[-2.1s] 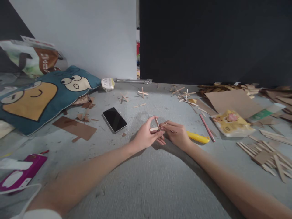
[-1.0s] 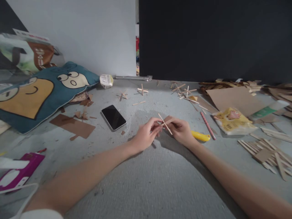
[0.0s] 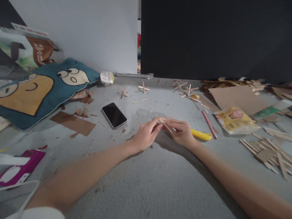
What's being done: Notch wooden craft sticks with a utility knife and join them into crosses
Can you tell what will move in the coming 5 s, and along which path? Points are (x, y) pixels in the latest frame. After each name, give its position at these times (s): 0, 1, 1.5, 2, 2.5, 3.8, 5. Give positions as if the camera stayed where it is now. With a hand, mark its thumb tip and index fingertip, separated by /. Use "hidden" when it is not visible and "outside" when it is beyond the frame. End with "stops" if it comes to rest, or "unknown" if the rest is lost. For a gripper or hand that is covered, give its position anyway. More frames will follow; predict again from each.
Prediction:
wooden craft stick cross: (163, 122) (166, 128) (164, 121) (163, 122) (163, 122) (169, 123) (164, 129)
left hand: (163, 125)/(165, 122) (160, 129)/(163, 113) (160, 125)/(166, 118) (170, 137)/(161, 123) (169, 134)/(163, 122) (165, 128)/(166, 125) (157, 127)/(159, 128)
right hand: (164, 126)/(161, 130) (168, 126)/(162, 120) (168, 125)/(161, 124) (166, 124)/(160, 123) (166, 124)/(160, 122) (168, 123)/(162, 125) (170, 133)/(160, 126)

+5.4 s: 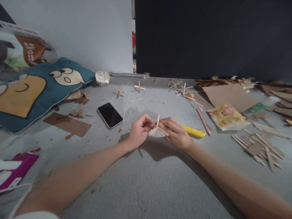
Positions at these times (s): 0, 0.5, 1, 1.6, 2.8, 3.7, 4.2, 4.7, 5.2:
wooden craft stick cross: (157, 127) (155, 126) (158, 112) (155, 115) (153, 117) (147, 113) (148, 114) (146, 109) (127, 87)
left hand: (154, 125)/(152, 126) (154, 124)/(150, 125) (149, 112)/(148, 108) (158, 120)/(153, 109) (156, 118)/(149, 116) (149, 114)/(147, 109) (149, 115)/(146, 113) (146, 109)/(144, 106) (150, 113)/(147, 100)
right hand: (165, 130)/(152, 127) (160, 128)/(149, 129) (159, 116)/(153, 119) (157, 117)/(152, 115) (155, 121)/(150, 122) (161, 121)/(153, 118) unknown

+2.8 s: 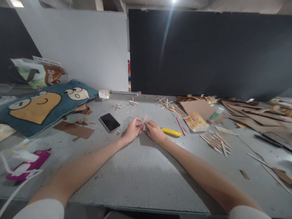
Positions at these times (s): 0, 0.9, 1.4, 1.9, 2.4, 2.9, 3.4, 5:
wooden craft stick cross: (144, 122) (139, 119) (140, 121) (139, 118) (125, 102) stops
left hand: (146, 124)/(142, 123) (141, 121)/(139, 118) (141, 122)/(139, 121) (139, 118)/(137, 116) (142, 121)/(140, 112) (140, 125)/(142, 119) (141, 125)/(143, 122) (154, 125)/(152, 131)

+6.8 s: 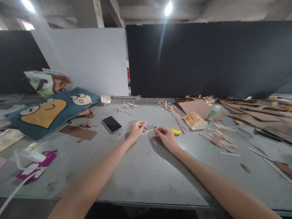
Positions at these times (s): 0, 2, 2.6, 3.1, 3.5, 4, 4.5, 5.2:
pink pencil: (180, 125) (180, 125) (178, 121) (181, 119) (175, 122) (165, 127) (162, 131) (163, 130)
wooden craft stick: (156, 130) (147, 139) (148, 141) (148, 133) stops
left hand: (146, 123)/(146, 125) (151, 160)/(158, 164) (146, 140)/(154, 140) (149, 136)/(151, 136) (150, 138)/(150, 129) (149, 142)/(150, 129) stops
right hand: (154, 129)/(155, 134) (150, 132)/(153, 138) (179, 123)/(179, 122) (181, 121)/(182, 120) unknown

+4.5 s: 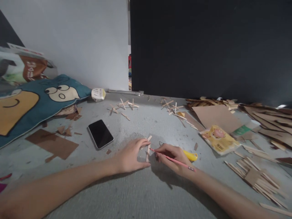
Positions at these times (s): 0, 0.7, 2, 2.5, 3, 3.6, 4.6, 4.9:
left hand: (150, 166)/(151, 143) (150, 165)/(151, 143) (150, 166)/(152, 144) (150, 165)/(152, 144) (144, 151)/(150, 142) (149, 165)/(149, 141) stops
right hand: (158, 154)/(155, 156) (157, 153)/(154, 155) (155, 156)/(158, 162) stops

